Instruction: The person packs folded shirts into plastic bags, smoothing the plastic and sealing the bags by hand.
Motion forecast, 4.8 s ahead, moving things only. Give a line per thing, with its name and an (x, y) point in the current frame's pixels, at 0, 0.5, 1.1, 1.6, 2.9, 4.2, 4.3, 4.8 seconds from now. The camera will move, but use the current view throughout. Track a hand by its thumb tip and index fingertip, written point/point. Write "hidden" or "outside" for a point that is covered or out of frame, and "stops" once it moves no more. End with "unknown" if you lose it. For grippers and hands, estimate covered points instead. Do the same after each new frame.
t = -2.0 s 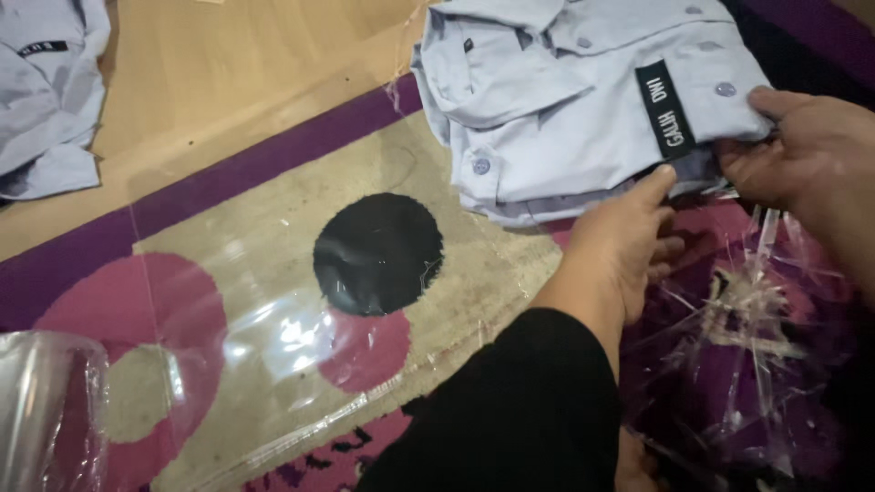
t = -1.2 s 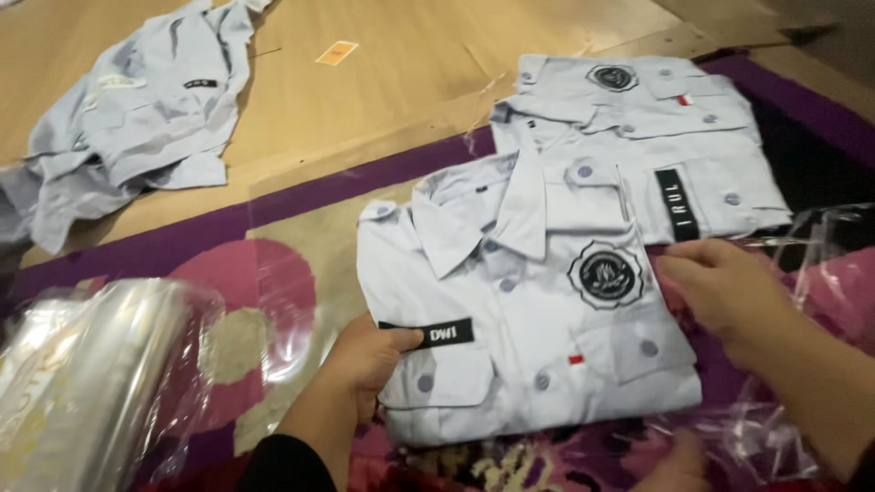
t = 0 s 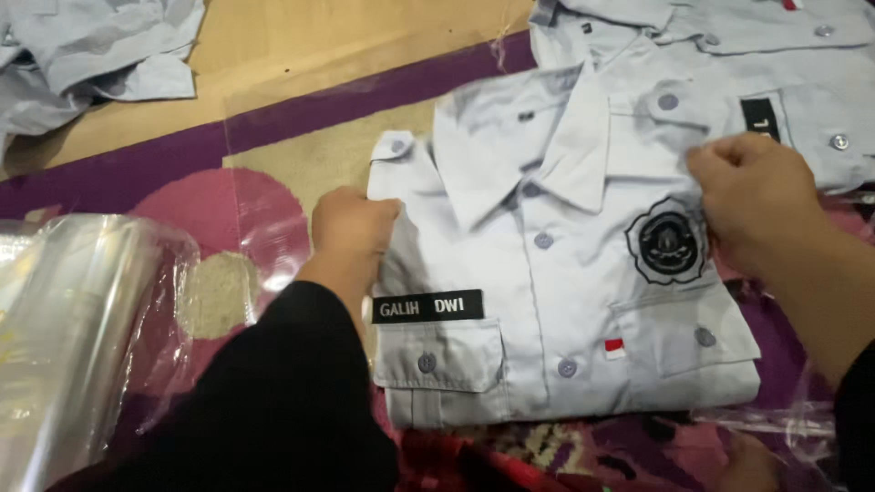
folded light blue shirt with GALIH DWI name tag: (554, 260) (565, 273) (608, 266) (603, 285) (616, 256) (577, 298) (578, 288) (609, 286)
clear plastic bag: (301, 191) (301, 191) (301, 191) (301, 191) (324, 222) (335, 211) (335, 202) (324, 266)
left hand: (402, 205)/(389, 213) (435, 242)/(408, 242) (607, 217)/(562, 205) (532, 326)/(526, 296) (397, 277)/(386, 264) (375, 264)/(353, 255) (373, 268)/(345, 253) (690, 323)/(586, 234)
right hand: (700, 149)/(695, 166) (649, 216)/(654, 217) (576, 219)/(578, 215) (596, 268)/(626, 245) (636, 256)/(657, 232) (616, 306)/(617, 277) (619, 304)/(627, 271) (619, 258)/(608, 218)

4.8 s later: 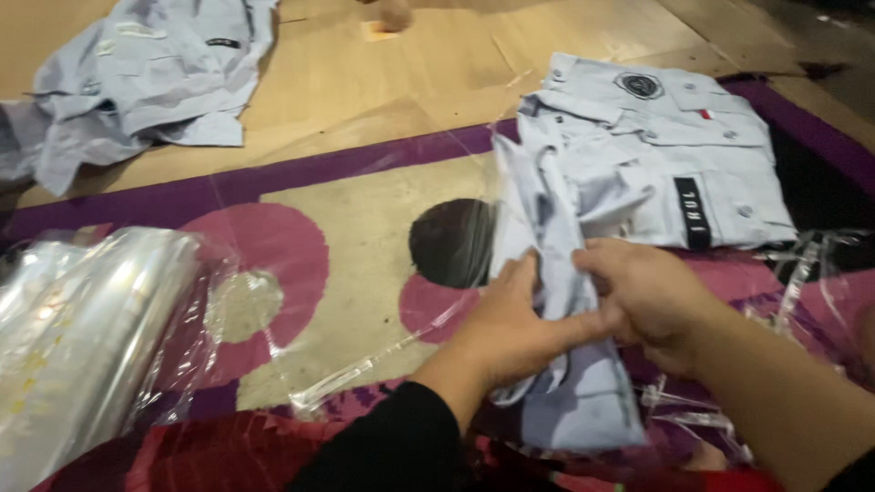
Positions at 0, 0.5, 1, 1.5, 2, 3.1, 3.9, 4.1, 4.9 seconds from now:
folded light blue shirt with GALIH DWI name tag: (563, 294) (548, 335) (580, 329) (541, 332) (520, 315) (545, 367) (527, 345) (508, 324) (523, 347)
clear plastic bag: (362, 260) (362, 260) (353, 237) (339, 236) (332, 236) (404, 239) (446, 209) (440, 195) (410, 219)
left hand: (610, 305)/(548, 259) (533, 301)/(521, 303) (389, 336)/(406, 307) (354, 298)/(375, 299) (348, 271)/(355, 288) (452, 267)/(498, 251) (506, 240)/(422, 184) (418, 257)/(291, 240) (481, 273)/(384, 291)
right hand: (569, 271)/(564, 248) (580, 324)/(563, 322) (572, 332)/(594, 309) (554, 346)/(557, 344) (519, 329)/(538, 313) (517, 315)/(533, 308) (508, 293)/(504, 274) (496, 292)/(501, 269) (510, 287)/(507, 261)

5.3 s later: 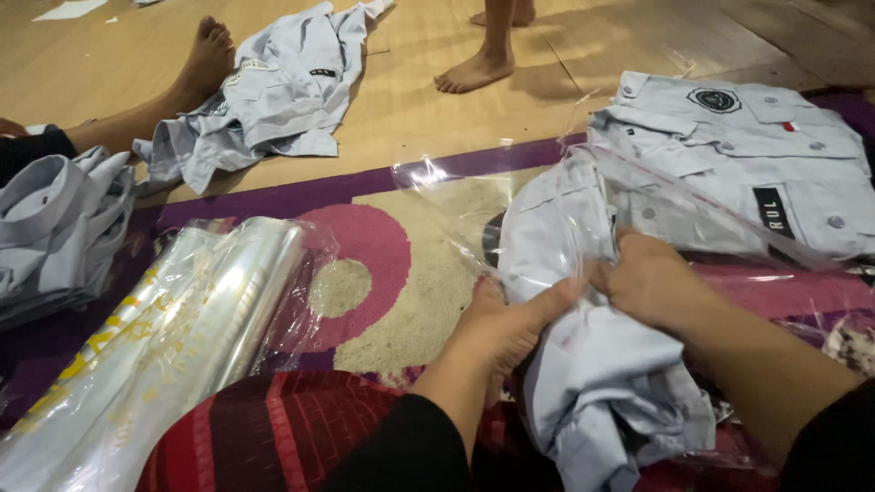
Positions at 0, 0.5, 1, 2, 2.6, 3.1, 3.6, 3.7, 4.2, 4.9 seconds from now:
folded light blue shirt with GALIH DWI name tag: (588, 321) (598, 307) (590, 315) (576, 309) (578, 289) (552, 289) (542, 298) (531, 301) (503, 254) (527, 248)
clear plastic bag: (554, 219) (523, 219) (516, 222) (543, 211) (540, 227) (514, 233) (507, 246) (511, 252) (496, 242) (521, 243)
left hand: (592, 282)/(506, 274) (436, 267)/(498, 265) (559, 283)/(526, 277) (441, 273)/(436, 297) (450, 267)/(421, 288) (494, 302)/(499, 280) (426, 308)/(399, 318) (452, 293)/(431, 319) (456, 293)/(425, 319) (452, 287)/(435, 311)
right hand: (575, 264)/(614, 252) (569, 250)/(590, 217) (561, 237)/(559, 227) (573, 266)/(578, 238) (471, 286)/(471, 236) (460, 322)/(449, 276) (503, 328)/(491, 293) (529, 349)/(524, 304) (510, 237)/(493, 235) (513, 326)/(514, 278)

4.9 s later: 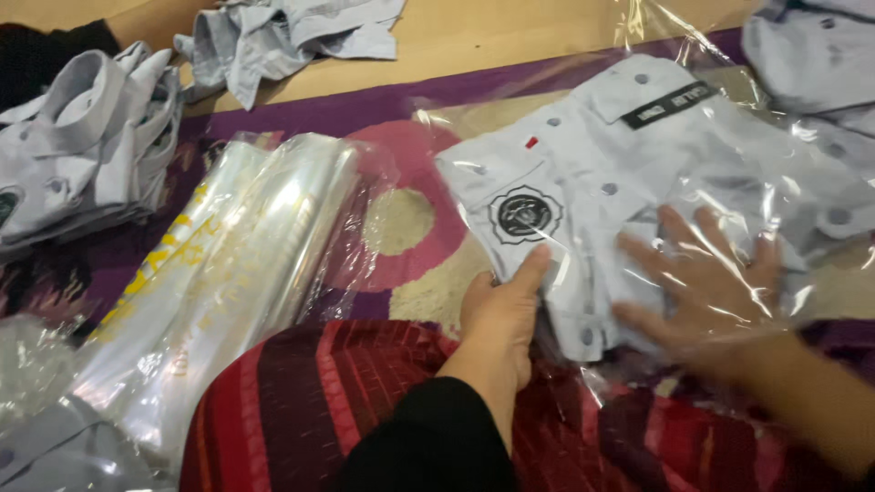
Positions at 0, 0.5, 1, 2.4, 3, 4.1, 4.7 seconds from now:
folded light blue shirt with GALIH DWI name tag: (649, 198) (618, 170) (595, 147) (610, 179) (612, 175) (651, 51) (693, 182)
clear plastic bag: (643, 191) (624, 190) (601, 177) (634, 213) (629, 209) (715, 118) (688, 226)
left hand: (544, 245)/(512, 266) (534, 244)/(520, 267) (531, 247)/(530, 275) (546, 305)/(540, 291) (546, 262)/(527, 249) (558, 122)/(590, 145) (531, 266)/(526, 279)
right hand: (611, 294)/(622, 236) (566, 263)/(574, 205) (549, 218)/(574, 163) (785, 210)/(775, 216) (725, 207)/(703, 204) (581, 251)/(545, 129) (776, 259)/(812, 240)

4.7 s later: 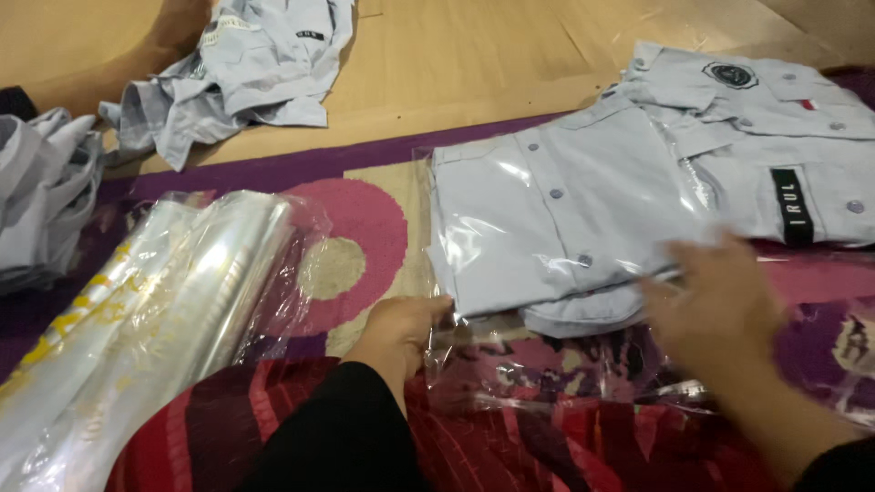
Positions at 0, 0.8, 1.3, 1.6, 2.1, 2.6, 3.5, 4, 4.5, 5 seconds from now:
folded light blue shirt with GALIH DWI name tag: (567, 219) (488, 197) (489, 198) (492, 201) (487, 207) (473, 212) stops
clear plastic bag: (567, 253) (503, 239) (510, 230) (509, 236) (508, 245) (497, 248) stops
left hand: (450, 296)/(448, 309) (394, 290)/(387, 301) (373, 342)/(375, 338) (377, 355)/(388, 347) (381, 357)/(384, 355) (391, 369)/(389, 370) (398, 359)/(402, 350) (405, 364)/(409, 360) (392, 399)/(415, 385) (398, 398)/(414, 384)
right hand: (630, 274)/(653, 258) (639, 207)/(669, 237) (668, 278)/(672, 269) (675, 280)/(687, 270) (685, 285)/(696, 271) (642, 276)/(635, 256) (405, 392)/(402, 380) (415, 398)/(405, 387) (417, 404)/(395, 380) (415, 392)/(387, 361)

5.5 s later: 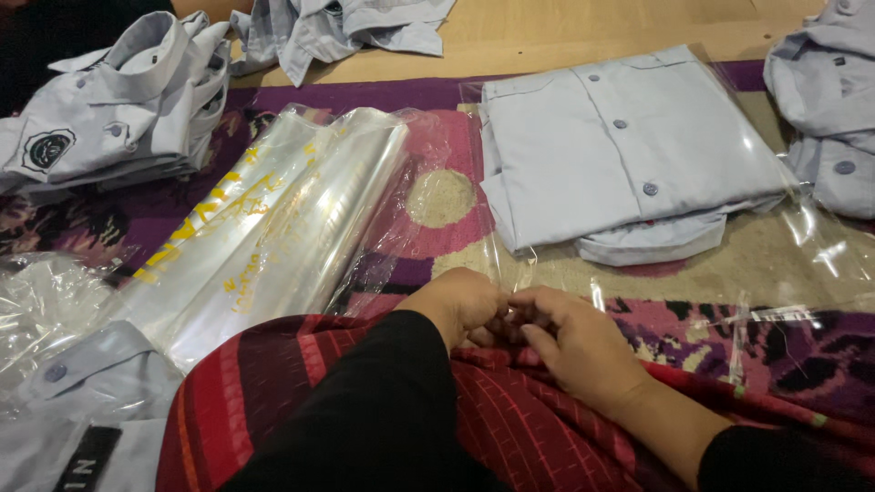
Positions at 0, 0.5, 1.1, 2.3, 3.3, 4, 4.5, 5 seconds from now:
clear plastic bag: (645, 194) (648, 193) (646, 196) (650, 195) (658, 206) stops
left hand: (502, 317)/(509, 322) (502, 307)/(509, 313) (501, 316)/(504, 314) (508, 321)/(514, 318) (682, 388)/(664, 327) (745, 367)/(745, 304) (805, 343)/(784, 307) (844, 382)/(842, 312)
right hand: (529, 327)/(509, 300) (524, 329)/(497, 289) (530, 331)/(510, 300) (672, 324)/(671, 323) (792, 279)/(783, 283) (780, 331)/(778, 336) (869, 286)/(860, 302) outside

